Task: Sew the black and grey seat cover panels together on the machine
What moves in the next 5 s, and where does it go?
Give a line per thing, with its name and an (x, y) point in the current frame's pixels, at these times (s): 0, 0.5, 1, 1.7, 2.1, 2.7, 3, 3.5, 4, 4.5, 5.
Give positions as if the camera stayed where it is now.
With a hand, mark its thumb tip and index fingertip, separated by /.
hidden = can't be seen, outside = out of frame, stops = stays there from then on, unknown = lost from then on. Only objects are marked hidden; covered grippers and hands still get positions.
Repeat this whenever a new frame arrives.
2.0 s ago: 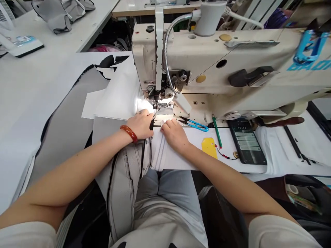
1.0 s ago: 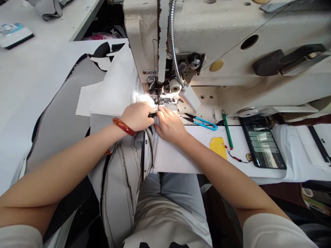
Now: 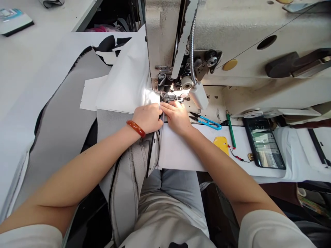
grey and black seat cover with white flaps: (99, 121) (98, 133) (93, 130) (87, 116) (89, 117) (90, 115) (92, 106) (92, 106) (88, 104) (86, 101) (92, 100)
white fabric strip: (161, 141) (158, 135) (158, 135) (162, 142) (165, 144) (165, 143) (162, 132) (162, 132) (164, 147) stops
left hand: (158, 119)/(158, 119) (149, 120)/(150, 110) (152, 118)/(155, 117) (154, 127)/(156, 117) (159, 128)/(159, 117) (158, 126)/(157, 120) (157, 121)/(156, 113) (157, 116)/(156, 111) (157, 117)/(154, 120) (158, 117)/(156, 117) (159, 113)/(156, 114)
right hand: (168, 112)/(158, 108) (156, 192)/(152, 162) (107, 180)/(116, 148) (165, 128)/(169, 111) (162, 131)/(163, 113) (166, 112)/(161, 114) (159, 147)/(152, 138) (137, 139)/(139, 124) (167, 122)/(162, 125) (164, 120)/(163, 120) (163, 125)/(161, 120)

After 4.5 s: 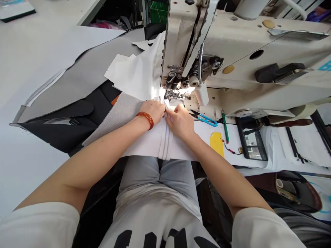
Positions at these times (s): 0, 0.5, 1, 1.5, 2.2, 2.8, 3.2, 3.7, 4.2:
grey and black seat cover with white flaps: (98, 93) (105, 92) (105, 91) (103, 93) (105, 88) (106, 84) (105, 85) (103, 85) (109, 84)
white fabric strip: (165, 140) (166, 140) (165, 139) (164, 141) (164, 139) (169, 122) (171, 132) (167, 139) (168, 140)
left hand: (163, 112)/(160, 113) (163, 109)/(160, 110) (160, 118)/(161, 114) (163, 117)/(163, 116) (165, 109)/(164, 108) (159, 103)/(159, 104) (158, 116)/(160, 115) (162, 118)/(162, 118) (165, 109)/(164, 107)
right hand: (168, 116)/(167, 115) (167, 120)/(164, 116) (166, 118)/(170, 106) (169, 122)/(164, 111) (168, 116)/(165, 104) (151, 133)/(152, 117) (165, 130)/(161, 123) (167, 119)/(163, 111) (169, 123)/(170, 106)

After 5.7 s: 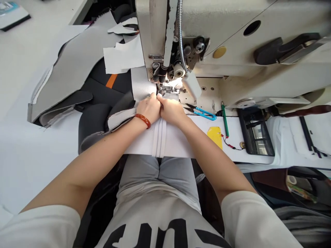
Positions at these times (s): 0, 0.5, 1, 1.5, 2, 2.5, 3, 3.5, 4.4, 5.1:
grey and black seat cover with white flaps: (96, 83) (90, 81) (91, 83) (95, 84) (93, 76) (95, 80) (95, 70) (101, 69) (111, 62) (98, 68)
blue thread snips: (202, 113) (202, 113) (202, 113) (202, 113) (202, 113) (202, 113) (202, 113) (209, 116) (161, 103) (202, 111)
left hand: (159, 104)/(157, 105) (148, 113)/(150, 112) (156, 114)/(159, 113) (159, 115)/(159, 113) (152, 109)/(153, 111) (156, 114)/(156, 116) (147, 116)/(153, 113) (155, 112)/(156, 109) (160, 114)/(164, 115) (149, 111)/(156, 113)
right hand: (163, 109)/(157, 99) (160, 115)/(170, 101) (160, 114)/(157, 105) (164, 112)/(161, 101) (160, 120)/(166, 102) (160, 123)/(154, 112) (158, 117)/(162, 100) (186, 111)/(182, 106) (166, 107)/(162, 100) (163, 100)/(160, 98)

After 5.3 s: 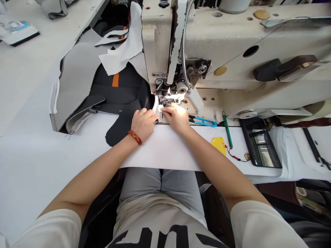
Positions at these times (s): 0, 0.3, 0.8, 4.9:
grey and black seat cover with white flaps: (103, 83) (105, 78) (101, 78) (27, 86)
left hand: (152, 118)/(158, 118) (156, 110)/(159, 112) (151, 118)/(153, 114) (123, 176)/(135, 169)
right hand: (163, 111)/(160, 110) (163, 111)/(160, 109) (161, 115)/(159, 115) (156, 157)/(153, 157)

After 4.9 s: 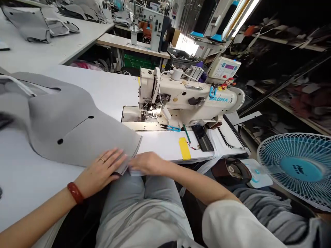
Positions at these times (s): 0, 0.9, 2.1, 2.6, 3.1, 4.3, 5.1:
grey and black seat cover with white flaps: (13, 93) (13, 93) (13, 93) outside hidden (82, 96) (84, 96)
green pen: (187, 134) (160, 142) (187, 133) stops
black panel with grey backing: (75, 127) (94, 132) hidden outside (29, 225) (94, 201) (95, 195)
left hand: (118, 173)/(130, 162) (143, 166)/(149, 159) unknown
right hand: (145, 153)/(142, 154) (149, 137)/(149, 146) (182, 134)/(181, 128) (136, 149)/(129, 144) (100, 149)/(91, 148) (136, 150)/(129, 148) (143, 138)/(137, 134)

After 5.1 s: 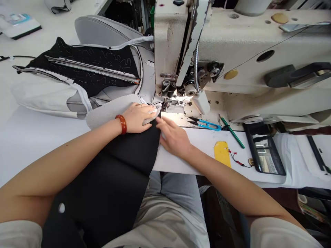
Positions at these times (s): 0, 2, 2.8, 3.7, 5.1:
grey and black seat cover with white flaps: (88, 74) (100, 83) (99, 82) (94, 75) (102, 79)
black panel with grey backing: (103, 193) (129, 193) (124, 195) (122, 190) (100, 196)
left hand: (150, 120)/(155, 116) (159, 101)/(160, 103) (158, 112)/(163, 112) (157, 112)/(164, 112) (158, 117)/(160, 117)
right hand: (159, 135)/(152, 129) (164, 120)/(161, 123) (161, 130)/(156, 126) (180, 118)/(174, 107) (145, 160)/(137, 153)

